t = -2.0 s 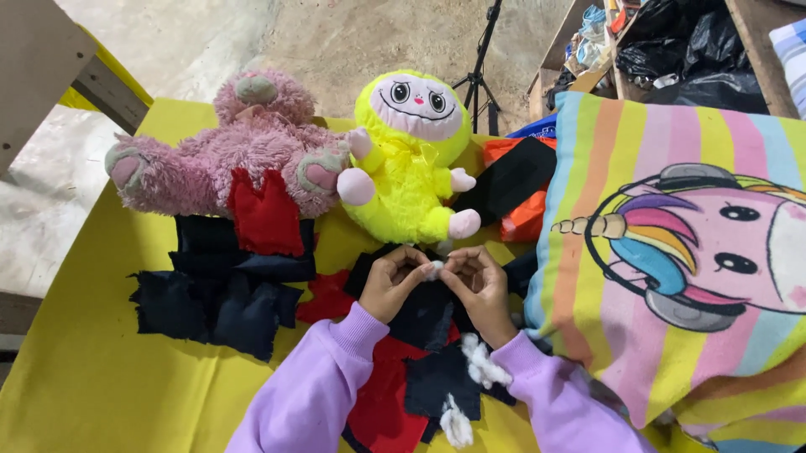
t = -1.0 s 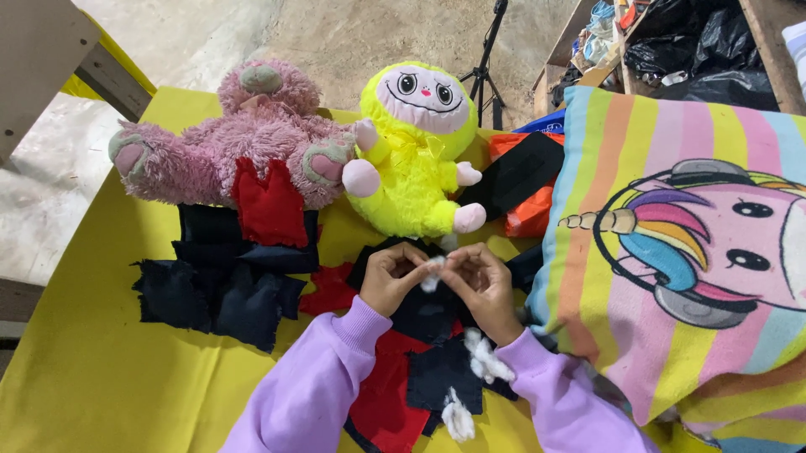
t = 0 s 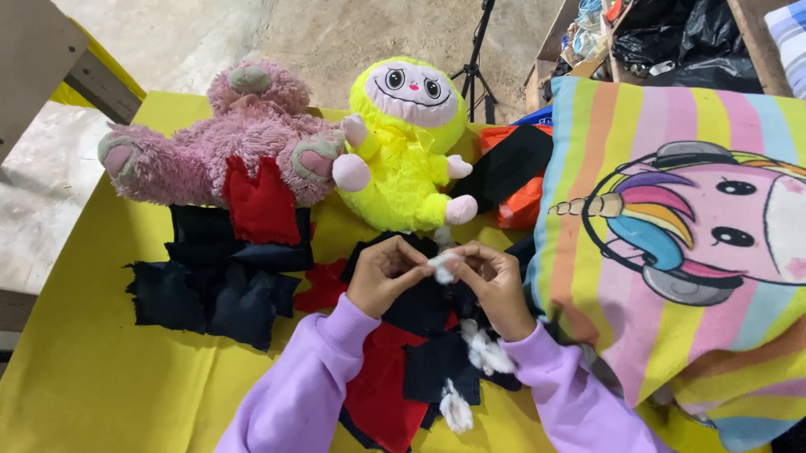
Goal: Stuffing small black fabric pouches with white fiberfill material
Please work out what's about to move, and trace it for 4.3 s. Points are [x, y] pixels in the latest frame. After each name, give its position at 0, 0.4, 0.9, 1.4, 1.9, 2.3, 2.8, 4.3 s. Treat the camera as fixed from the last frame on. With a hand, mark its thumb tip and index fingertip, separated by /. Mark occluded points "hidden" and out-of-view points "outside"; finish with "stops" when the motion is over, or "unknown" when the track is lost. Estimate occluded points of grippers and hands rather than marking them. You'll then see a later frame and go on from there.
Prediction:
small white fiberfill tuft: [442, 267] [444, 274] [448, 262] [436, 276] [433, 283] [455, 258] [468, 255] [470, 257]
small black fabric pouch: [419, 306] [419, 306] [419, 306] [419, 306] [419, 306] [419, 306] [420, 285] [421, 268]
left hand: [435, 269]/[429, 262] [429, 273]/[430, 245] [426, 277]/[415, 240] [431, 277]/[427, 274] [428, 271]/[426, 270] [399, 260]/[389, 259] [414, 271]/[396, 276] [418, 292]/[415, 291]
right hand: [448, 261]/[448, 256] [439, 280]/[450, 251] [455, 263]/[466, 248] [437, 282]/[443, 256] [445, 274]/[450, 251] [460, 256]/[469, 239] [471, 250]/[474, 243] [470, 251]/[473, 242]

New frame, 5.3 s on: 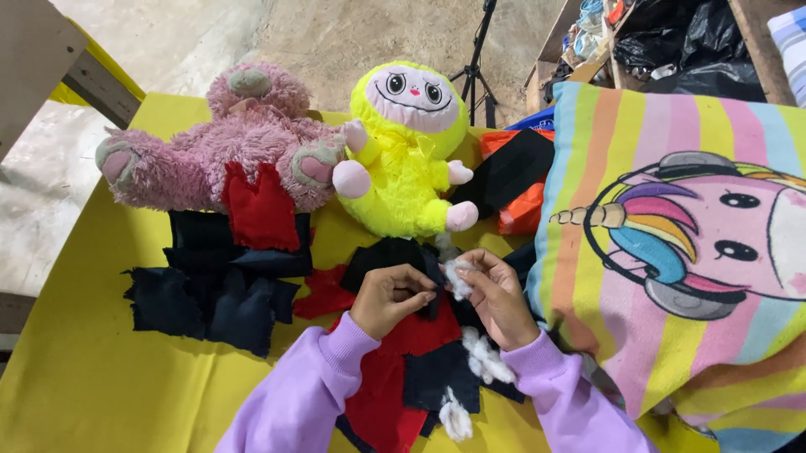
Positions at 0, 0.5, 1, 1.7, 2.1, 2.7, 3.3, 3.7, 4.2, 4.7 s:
small white fiberfill tuft: [457, 278] [456, 278] [450, 284] [439, 297] [438, 293] hidden hidden hidden hidden hidden
small black fabric pouch: [424, 282] [424, 281] [420, 279] [426, 288] [429, 296] [442, 292] [448, 300] [434, 294] [446, 295] [450, 296]
left hand: [433, 296]/[434, 288] [433, 289]/[428, 275] [427, 279]/[418, 280] [433, 292]/[430, 292] [431, 283]/[430, 287] [448, 292]/[431, 293] [433, 286]/[426, 293] [424, 276]/[421, 282] [429, 287]/[428, 295] [432, 281]/[431, 294]
right hand: [456, 270]/[457, 263] [456, 272]/[459, 267] [451, 278]/[453, 270] [447, 292]/[441, 294] [443, 292]/[441, 280] [452, 278]/[471, 299] [450, 274]/[458, 295] [440, 288]/[438, 280] [441, 281]/[436, 271] [445, 279]/[447, 255]

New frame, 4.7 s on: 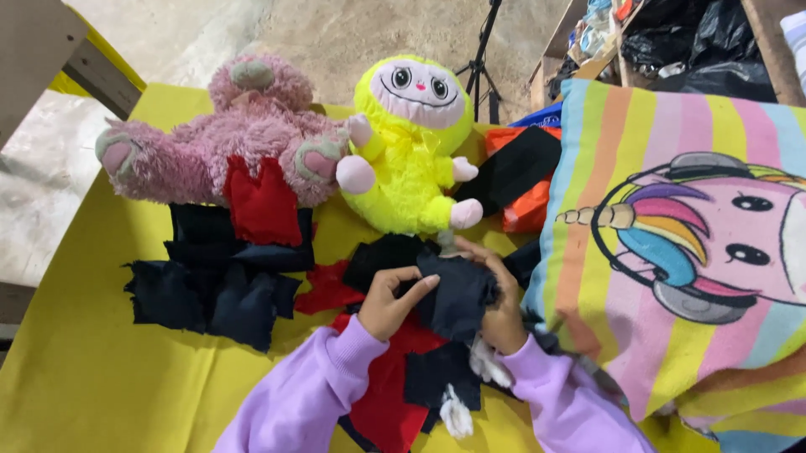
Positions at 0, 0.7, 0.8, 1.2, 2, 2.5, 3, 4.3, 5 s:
small black fabric pouch: [455, 296] [451, 305] [451, 305] [452, 307] [455, 311] [451, 310] [457, 313] stops
left hand: [434, 279]/[434, 292] [440, 284]/[433, 298] [445, 286]/[431, 300] [445, 310]/[429, 311] [442, 293]/[430, 306] [440, 284]/[433, 300] [443, 303]/[439, 310] [444, 281]/[436, 306] [444, 295]/[435, 298]
right hand: [448, 278]/[450, 253] [433, 296]/[440, 269] [437, 292]/[444, 276] [434, 301]/[440, 278] [442, 290]/[445, 282] [439, 291]/[444, 279] [443, 301]/[447, 292] [449, 286]/[453, 279] [445, 285]/[456, 292]

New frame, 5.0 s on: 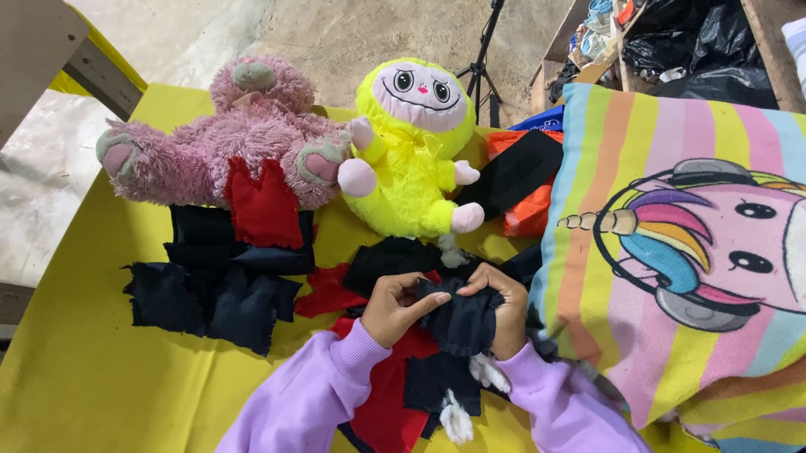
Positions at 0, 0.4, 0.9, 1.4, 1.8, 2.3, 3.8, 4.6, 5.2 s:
small black fabric pouch: [461, 317] [457, 317] [454, 319] [454, 326] [455, 328] [428, 297] [423, 259] stops
grayish white fiberfill tuft: [451, 252] [451, 252] [451, 252] [451, 252] [451, 252] [451, 252] [445, 293] [447, 292] [439, 296]
left hand: [445, 299]/[437, 302] [448, 297]/[441, 304] [438, 292]/[429, 278] [442, 302]/[416, 262] [444, 309]/[422, 268] [407, 276]/[411, 266] [428, 284]/[427, 283] [436, 291]/[431, 287] [434, 291]/[430, 287]
right hand: [447, 289]/[457, 296] [448, 290]/[467, 307] [441, 292]/[447, 288] [434, 303]/[431, 285] [435, 302]/[440, 298] [465, 280]/[443, 265] [456, 277]/[469, 255] [446, 285]/[465, 272] [442, 285]/[460, 279]

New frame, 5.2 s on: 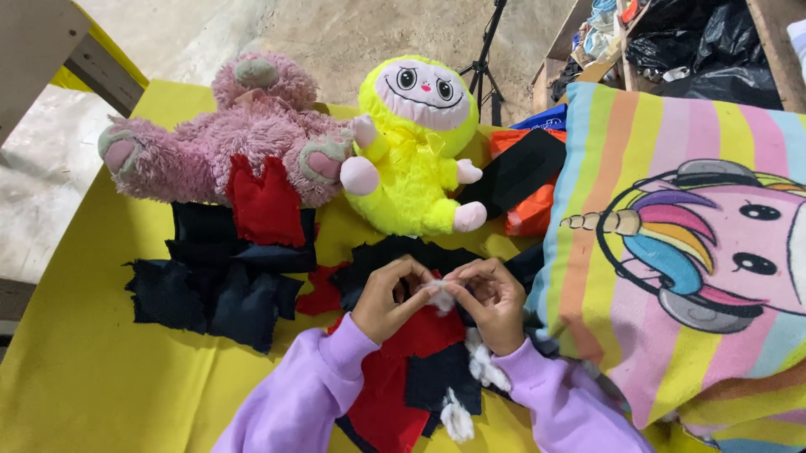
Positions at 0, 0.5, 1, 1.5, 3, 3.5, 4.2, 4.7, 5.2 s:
grayish white fiberfill tuft: [441, 294] [436, 286] [437, 288] [436, 286] [437, 277] [399, 258] [443, 282] [450, 290] [451, 292]
left hand: [435, 290]/[432, 286] [432, 287]/[430, 283] [437, 288]/[435, 272] [425, 285]/[422, 277] [429, 284]/[429, 264] [388, 252]/[386, 243] [433, 281]/[429, 273] [439, 285]/[436, 284] [440, 289]/[437, 290]
right hand: [444, 284]/[462, 278] [457, 273]/[473, 270] [446, 284]/[463, 280] [458, 272]/[471, 274] [474, 265]/[476, 262] [456, 279]/[454, 271] [461, 270]/[460, 280] stops

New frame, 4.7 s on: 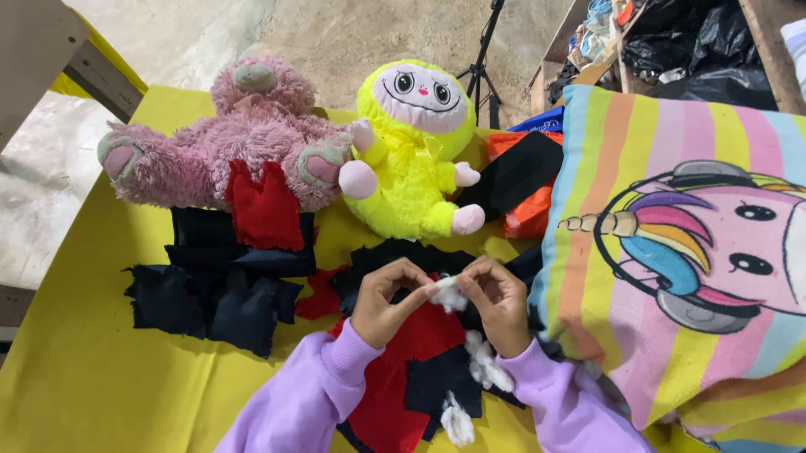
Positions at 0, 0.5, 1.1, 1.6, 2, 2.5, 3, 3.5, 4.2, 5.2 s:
left hand: [438, 288]/[436, 287] [439, 292]/[436, 293] [444, 295]/[441, 294] [441, 291]/[440, 290] [437, 286]/[437, 286] [434, 283]/[435, 283] [441, 295]/[437, 294] [443, 301]/[440, 298] [449, 311]/[441, 301] [432, 292]/[426, 302]
right hand: [460, 273]/[461, 283] [466, 270]/[464, 282] [454, 279]/[456, 291] [463, 276]/[462, 291] [443, 293]/[450, 293] [456, 280]/[460, 291] [458, 282]/[459, 292] [456, 276]/[465, 290] [453, 278]/[464, 288] [457, 295]/[468, 266]

